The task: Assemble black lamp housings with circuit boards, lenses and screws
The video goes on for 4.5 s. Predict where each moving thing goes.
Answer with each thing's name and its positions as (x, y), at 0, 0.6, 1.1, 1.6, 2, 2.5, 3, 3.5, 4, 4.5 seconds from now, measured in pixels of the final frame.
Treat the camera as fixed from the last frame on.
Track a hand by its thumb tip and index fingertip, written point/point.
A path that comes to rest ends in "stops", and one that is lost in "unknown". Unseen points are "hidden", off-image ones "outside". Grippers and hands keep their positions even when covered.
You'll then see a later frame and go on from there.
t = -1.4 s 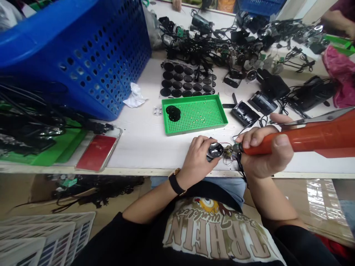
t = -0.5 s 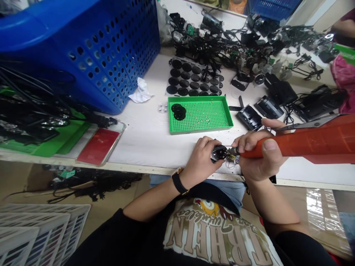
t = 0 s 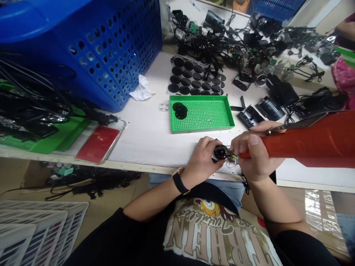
orange electric screwdriver: (308, 142) (308, 129) (329, 98) (300, 87) stops
round black disc module: (220, 153) (219, 152) (218, 153) (218, 161) (209, 175) (171, 178) (171, 140) (179, 141) stops
disc module with motor and white bracket: (233, 158) (233, 158) (233, 158) (233, 158) (231, 159) (223, 174) (190, 146) (199, 145) stops
black lamp housing with clear lens: hidden (273, 171) (273, 171) (268, 168) (265, 171) (265, 171) (265, 171) (259, 168) (196, 175) (167, 174)
left hand: (223, 158)/(223, 146) (221, 158)/(223, 147) (220, 158)/(223, 142) (226, 167)/(233, 154) (218, 183)/(231, 166) (187, 196)/(193, 166) (179, 146)/(180, 136) (181, 154)/(186, 139) (181, 167)/(183, 149) (155, 153)/(168, 152)
right hand: (246, 136)/(254, 131) (240, 132)/(243, 128) (271, 108)/(281, 98) (263, 164)/(269, 148) (238, 164)/(237, 151) (229, 186)/(237, 168) (194, 154)/(184, 140) (259, 177)/(261, 155) (211, 169)/(207, 148) (195, 155)/(198, 140)

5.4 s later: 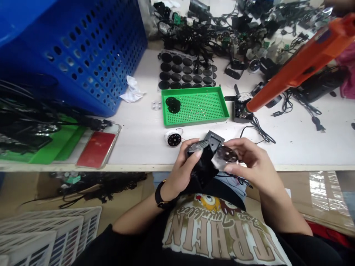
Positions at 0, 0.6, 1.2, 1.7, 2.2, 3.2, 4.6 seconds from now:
disc module with motor and white bracket: (225, 157) (210, 160) (210, 161) (208, 165) (207, 165) (208, 158) (212, 157)
black lamp housing with clear lens: (203, 163) (209, 167) (212, 171) hidden hidden (209, 162) (212, 160)
left hand: (198, 151)/(198, 141) (202, 142)/(214, 144) (203, 146)/(210, 144) unknown
right hand: (221, 166)/(224, 147) (229, 169)/(227, 161) (220, 164)/(219, 166) (217, 161)/(218, 165) (214, 158)/(215, 162) (217, 155)/(220, 155) (222, 152)/(222, 155)

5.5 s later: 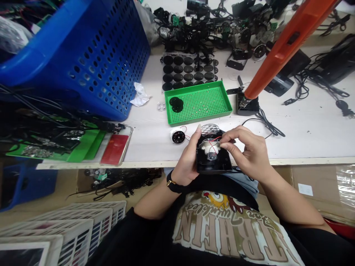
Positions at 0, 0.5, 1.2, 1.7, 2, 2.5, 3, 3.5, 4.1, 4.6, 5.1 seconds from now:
disc module with motor and white bracket: (211, 149) (211, 149) (212, 149) (214, 149) (213, 149) (216, 149) (217, 149) (215, 150) (207, 152) (203, 149) (198, 144)
black lamp housing with clear lens: (213, 151) (213, 151) (214, 152) (216, 151) (215, 152) (216, 151) (217, 151) (215, 152) (207, 149) (200, 146) (195, 143)
small green circuit board: hidden hidden hidden hidden hidden hidden hidden hidden (229, 137) (237, 138) (221, 148)
left hand: (202, 125)/(218, 126) (203, 125)/(217, 126) (207, 125)/(219, 126) (213, 128)/(220, 126) (210, 127)/(218, 125) (209, 123)/(219, 123) (210, 126)/(218, 125) (219, 140)/(219, 128) (211, 143)/(207, 126) (205, 144)/(196, 125) (197, 131)/(194, 124)
right hand: (221, 144)/(223, 146) (222, 143)/(223, 146) (224, 142)/(224, 148) (225, 142)/(224, 148) (227, 141)/(224, 148) (229, 139)/(227, 147) (230, 140)/(228, 148) (226, 142)/(225, 148) (227, 144)/(224, 127) (234, 144)/(230, 134) (225, 151)/(221, 143)

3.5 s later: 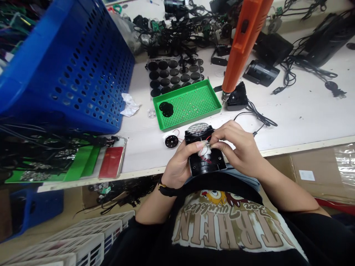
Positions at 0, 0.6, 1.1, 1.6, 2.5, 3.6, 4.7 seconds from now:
disc module with motor and white bracket: (204, 151) (198, 154) (194, 151) (189, 146) stops
black lamp housing with clear lens: (205, 152) (198, 150) (191, 148) (186, 146) stops
small green circuit board: hidden (218, 135) (225, 135) (212, 148) (191, 157) stops
left hand: (206, 141)/(207, 128) (199, 144)/(196, 127) (194, 146)/(185, 127) (185, 134)/(183, 127) (175, 126)/(178, 124) (178, 126)/(182, 125) (178, 127)/(181, 125)
right hand: (214, 141)/(213, 147) (218, 143)/(213, 126) (224, 142)/(218, 132) (216, 150)/(211, 143) (198, 154)/(192, 157) (199, 148)/(191, 154) (196, 151)/(195, 155)

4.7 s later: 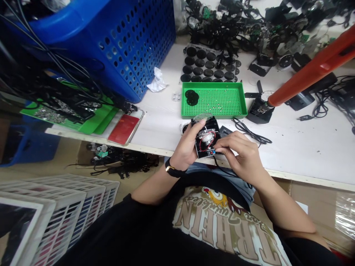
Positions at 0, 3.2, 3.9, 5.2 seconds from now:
disc module with motor and white bracket: (207, 137) hidden (214, 142) (208, 138)
left hand: (207, 118)/(207, 118) (213, 126)/(209, 127) (213, 146)/(207, 116) (205, 144)/(203, 111)
right hand: (217, 147)/(215, 150) (216, 144)/(208, 146) (214, 149)/(222, 115) (235, 151)/(237, 137)

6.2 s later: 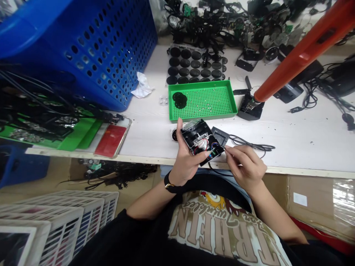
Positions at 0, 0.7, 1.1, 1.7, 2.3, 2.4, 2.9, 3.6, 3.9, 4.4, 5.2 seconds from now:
disc module with motor and white bracket: (201, 143) (202, 142) (201, 144) (198, 142) (198, 140) (199, 140) (206, 142) (210, 145) (210, 145) (210, 143) (202, 145)
black lamp housing with clear lens: (201, 141) (200, 140) (197, 140) (194, 141) (197, 138) (198, 138) (206, 140) (208, 141) (209, 141) (209, 140) (204, 139)
small green circuit board: (212, 154) (210, 153) (210, 150) (208, 152) (209, 153) (209, 153) (215, 156) (218, 159) (217, 158) (216, 156) (210, 157)
black power cord: (252, 146) (268, 167) (267, 167) (264, 171) (265, 172) (265, 172) (266, 177) (234, 170) (231, 170) (227, 171) (219, 174)
left hand: (212, 151)/(179, 119) (215, 151)/(176, 117) (215, 153)/(169, 120) (214, 151)/(170, 120) (211, 150)/(178, 113) (211, 150)/(179, 112) (215, 152)/(190, 115) (220, 156)/(193, 114) (221, 154)/(196, 113) (208, 146)/(197, 114) (183, 126)/(193, 111)
right hand: (228, 153)/(223, 149) (226, 148)/(224, 151) (223, 150)/(221, 155) (219, 150)/(217, 156) (221, 156)/(214, 153) (221, 157)/(215, 154) (222, 158)/(220, 159) (216, 148)/(212, 133) (214, 149)/(210, 132) (228, 141)/(219, 128) (216, 164)/(215, 152)

